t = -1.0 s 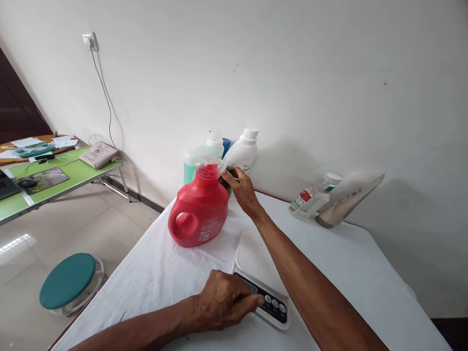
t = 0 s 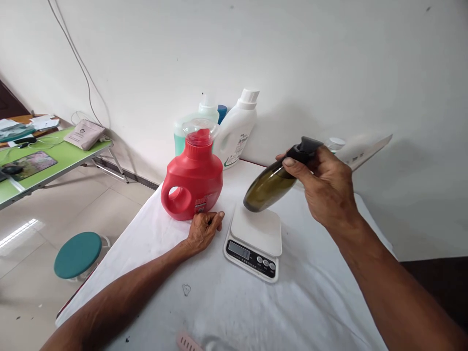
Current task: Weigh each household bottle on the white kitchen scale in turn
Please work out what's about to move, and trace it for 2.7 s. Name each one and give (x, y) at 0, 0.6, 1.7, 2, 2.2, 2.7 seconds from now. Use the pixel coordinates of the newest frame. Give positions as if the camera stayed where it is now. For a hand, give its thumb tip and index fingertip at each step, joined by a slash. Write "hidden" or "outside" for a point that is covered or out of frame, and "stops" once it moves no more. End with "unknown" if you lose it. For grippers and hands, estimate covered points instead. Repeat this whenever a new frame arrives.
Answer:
dark olive pump bottle: (276, 181) (284, 205) (279, 203) stops
left hand: (223, 211)/(217, 232) (225, 213)/(217, 231) (291, 350)/(262, 344) (236, 221)/(234, 223) (233, 214)/(233, 207) (240, 221)/(237, 214)
right hand: (280, 159)/(287, 155) (292, 188)/(300, 181) (357, 213)/(320, 211) (320, 228)/(297, 229) (318, 230)/(295, 231) (312, 229)/(295, 231)

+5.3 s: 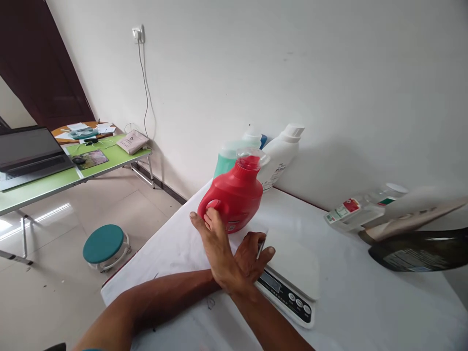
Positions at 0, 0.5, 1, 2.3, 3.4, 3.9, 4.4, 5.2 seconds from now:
red OMO detergent jug: hidden hidden (232, 208) (369, 243) (365, 243) stops

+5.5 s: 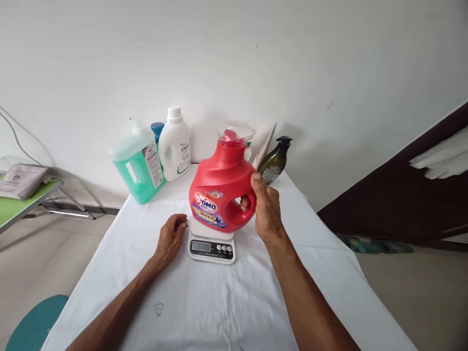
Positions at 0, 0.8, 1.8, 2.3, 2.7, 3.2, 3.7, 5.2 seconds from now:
red OMO detergent jug: (223, 190) (284, 170) (249, 183) stops
white jug with green label: (175, 146) (175, 146) (175, 146) (172, 146) (176, 152) (193, 159) (217, 146) (225, 185)
right hand: (257, 174)/(249, 202) (327, 156)/(316, 177) unknown

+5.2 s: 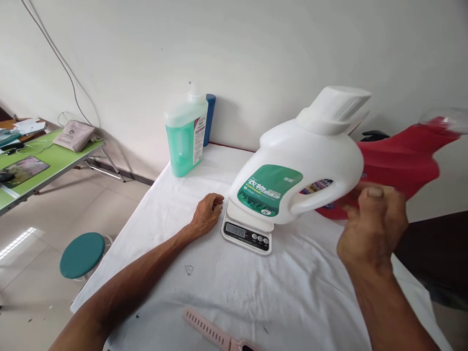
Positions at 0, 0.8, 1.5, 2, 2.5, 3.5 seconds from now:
white jug with green label: (300, 171) (300, 171) (300, 171) (300, 171) (301, 165) (418, 205)

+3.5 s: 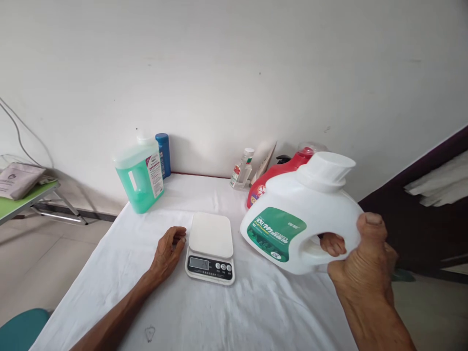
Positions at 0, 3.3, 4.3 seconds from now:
white jug with green label: (303, 219) hidden (291, 255)
left hand: (184, 238)/(185, 233) outside outside/(185, 350)

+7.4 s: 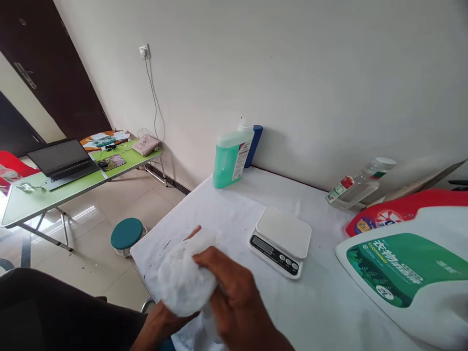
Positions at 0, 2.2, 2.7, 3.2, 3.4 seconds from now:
translucent jug of green detergent: (233, 157) hidden (253, 163) (339, 177) (347, 191)

